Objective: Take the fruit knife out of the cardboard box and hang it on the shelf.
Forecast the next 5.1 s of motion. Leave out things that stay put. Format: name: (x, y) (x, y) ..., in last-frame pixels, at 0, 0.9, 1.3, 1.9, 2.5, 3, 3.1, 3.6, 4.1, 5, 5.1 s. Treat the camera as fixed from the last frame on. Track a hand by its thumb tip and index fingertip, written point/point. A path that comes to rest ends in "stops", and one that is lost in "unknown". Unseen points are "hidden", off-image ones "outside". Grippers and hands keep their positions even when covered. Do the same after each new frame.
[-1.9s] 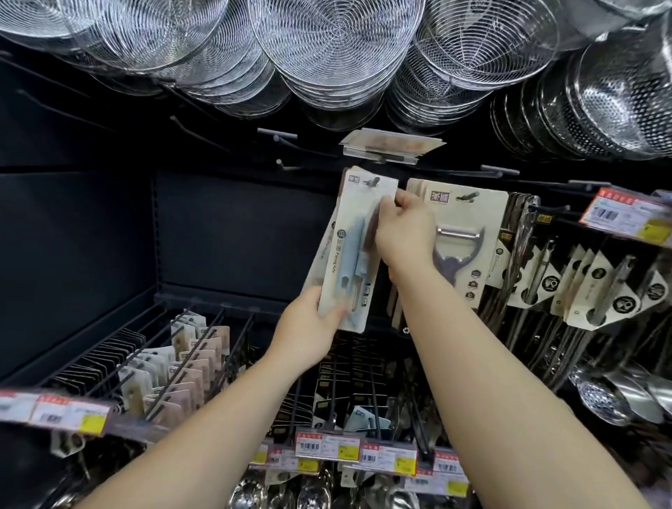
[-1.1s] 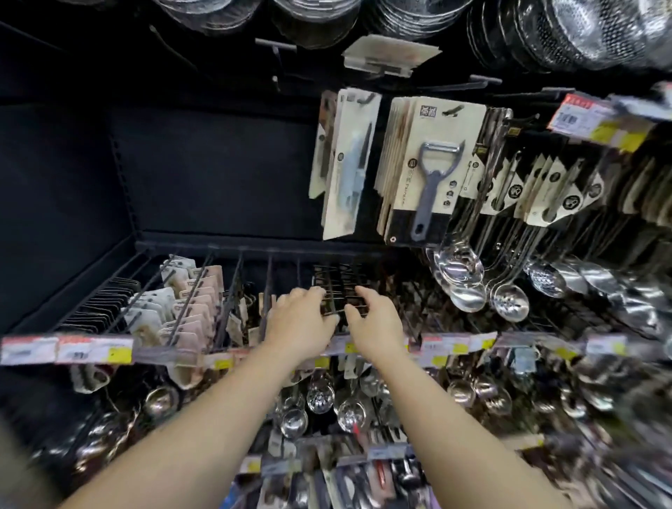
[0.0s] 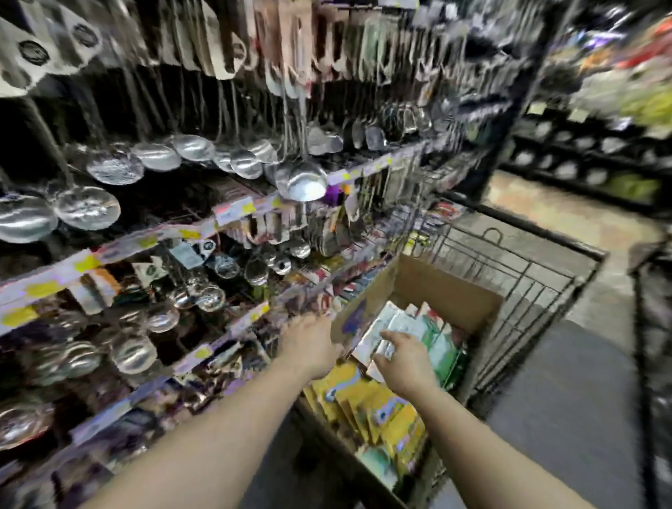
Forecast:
light blue fruit knife on white card: (393, 338) (393, 338) (393, 338) (389, 338) (380, 348) (384, 346) (387, 345) (413, 341) (277, 318) outside outside
gray fruit knife on orange card: hidden hidden hidden (370, 341) (361, 351) (362, 351) (363, 348) (377, 337) (231, 320) outside outside
left hand: (344, 343)/(327, 326) (374, 337)/(366, 329) (382, 325)/(378, 309) (379, 332)/(383, 320) (377, 336)/(364, 316) (381, 337)/(370, 328) (384, 337)/(374, 325) (400, 308)/(386, 300) (250, 274)/(235, 274) outside outside
right hand: (372, 355)/(380, 334) (401, 356)/(410, 352) (397, 337)/(411, 338) (385, 335)/(399, 335) (380, 341)/(386, 341) (389, 332)/(389, 331) (392, 331)/(392, 331) (419, 303)/(414, 306) (280, 266)/(267, 265) outside outside

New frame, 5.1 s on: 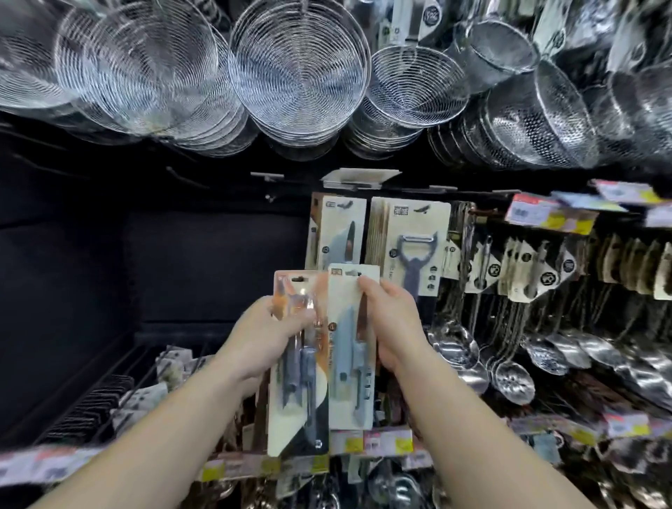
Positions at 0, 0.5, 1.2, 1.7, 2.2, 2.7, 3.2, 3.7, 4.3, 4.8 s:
light blue fruit knife on white card: (352, 346) (357, 295) (349, 271) (349, 270) (338, 259) (338, 258) (344, 213) hidden hidden hidden
gray fruit knife on orange card: (299, 362) (312, 315) (307, 305) (308, 311) (296, 316) (306, 315) (339, 297) (345, 272) (336, 260) (336, 254)
left hand: (318, 307)/(313, 310) (314, 267)/(316, 271) (310, 257)/(307, 261) (310, 265)/(309, 269) (299, 271)/(296, 276) (309, 272)/(309, 275) (341, 268)/(336, 261) (348, 265)/(342, 262) (335, 259)/(328, 262) (337, 261)/(330, 266)
right hand: (360, 281)/(348, 288) (360, 222)/(353, 248) (358, 203)/(360, 224) (357, 202)/(367, 225) (352, 205)/(358, 230) (353, 206)/(354, 211) (352, 232)/(345, 232) (360, 204)/(353, 214) (357, 206)/(349, 215) (350, 212)/(353, 212)

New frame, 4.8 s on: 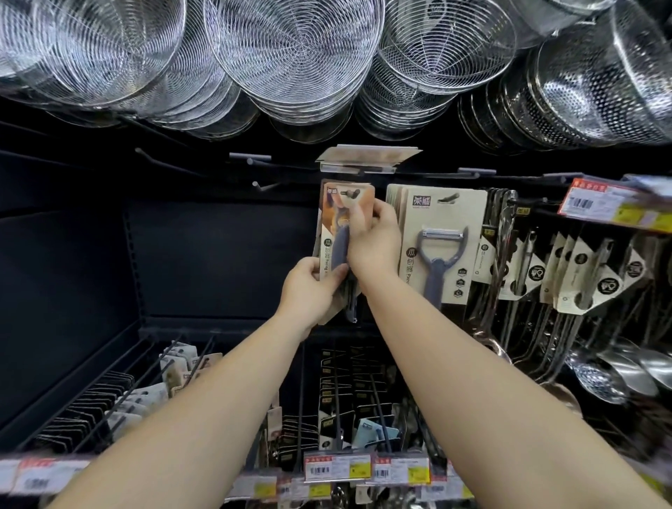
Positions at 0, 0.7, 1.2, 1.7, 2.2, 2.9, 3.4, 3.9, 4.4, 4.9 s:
left hand: (344, 260)/(336, 265) (343, 401)/(328, 369) outside outside outside outside outside outside outside outside
right hand: (359, 202)/(364, 201) (358, 387)/(370, 350) outside outside unknown

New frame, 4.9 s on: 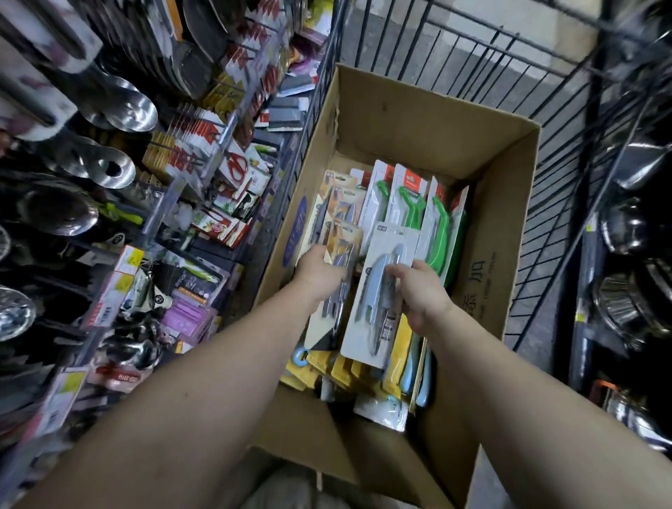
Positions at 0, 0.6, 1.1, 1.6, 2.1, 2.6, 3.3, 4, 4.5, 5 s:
light blue fruit knife on white card: (379, 294) (352, 433) outside hidden hidden hidden hidden hidden hidden hidden
gray fruit knife on orange card: (333, 285) (288, 421) outside hidden hidden hidden hidden hidden hidden hidden
left hand: (337, 270)/(338, 260) (322, 372)/(310, 370) unknown
right hand: (388, 272)/(389, 270) (347, 356)/(342, 366) unknown

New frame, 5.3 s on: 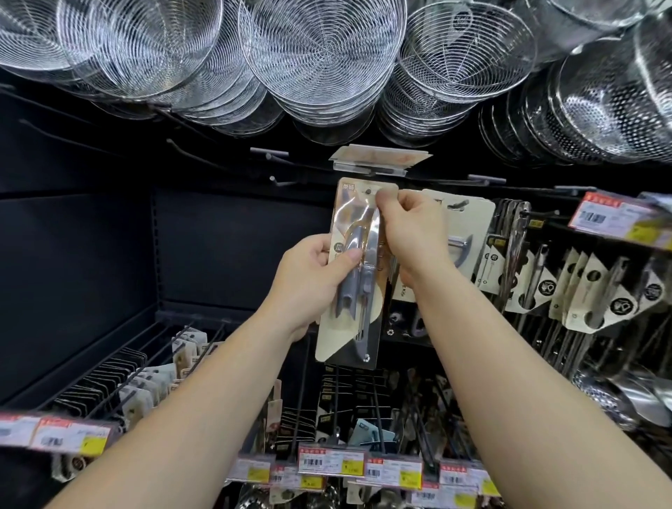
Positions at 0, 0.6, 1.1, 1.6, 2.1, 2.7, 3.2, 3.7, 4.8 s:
gray fruit knife on orange card: (356, 274) (351, 269) (356, 255) (359, 271) stops
left hand: (357, 246)/(361, 244) (351, 252)/(348, 245) (346, 305)/(332, 301) (357, 417)/(345, 391) outside unknown
right hand: (384, 188)/(390, 218) (379, 196)/(376, 222) (354, 256)/(376, 234) (370, 425)/(385, 398) outside unknown

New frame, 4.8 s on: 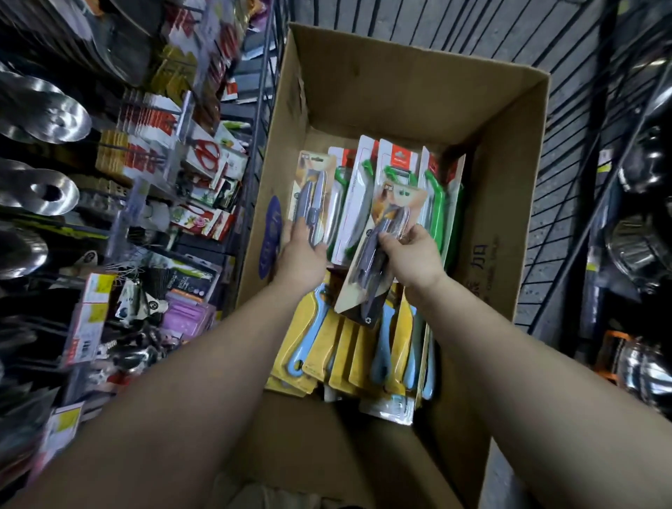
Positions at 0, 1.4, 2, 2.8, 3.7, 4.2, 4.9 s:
gray fruit knife on orange card: (380, 252) (377, 287) (431, 376) outside hidden hidden hidden
gray fruit knife on orange card: (310, 205) (331, 271) (356, 431) hidden hidden hidden hidden
left hand: (320, 237)/(298, 213) (350, 297)/(318, 274) outside/(397, 455) unknown
right hand: (383, 233)/(387, 228) (377, 271)/(371, 270) (475, 446)/(443, 418) unknown

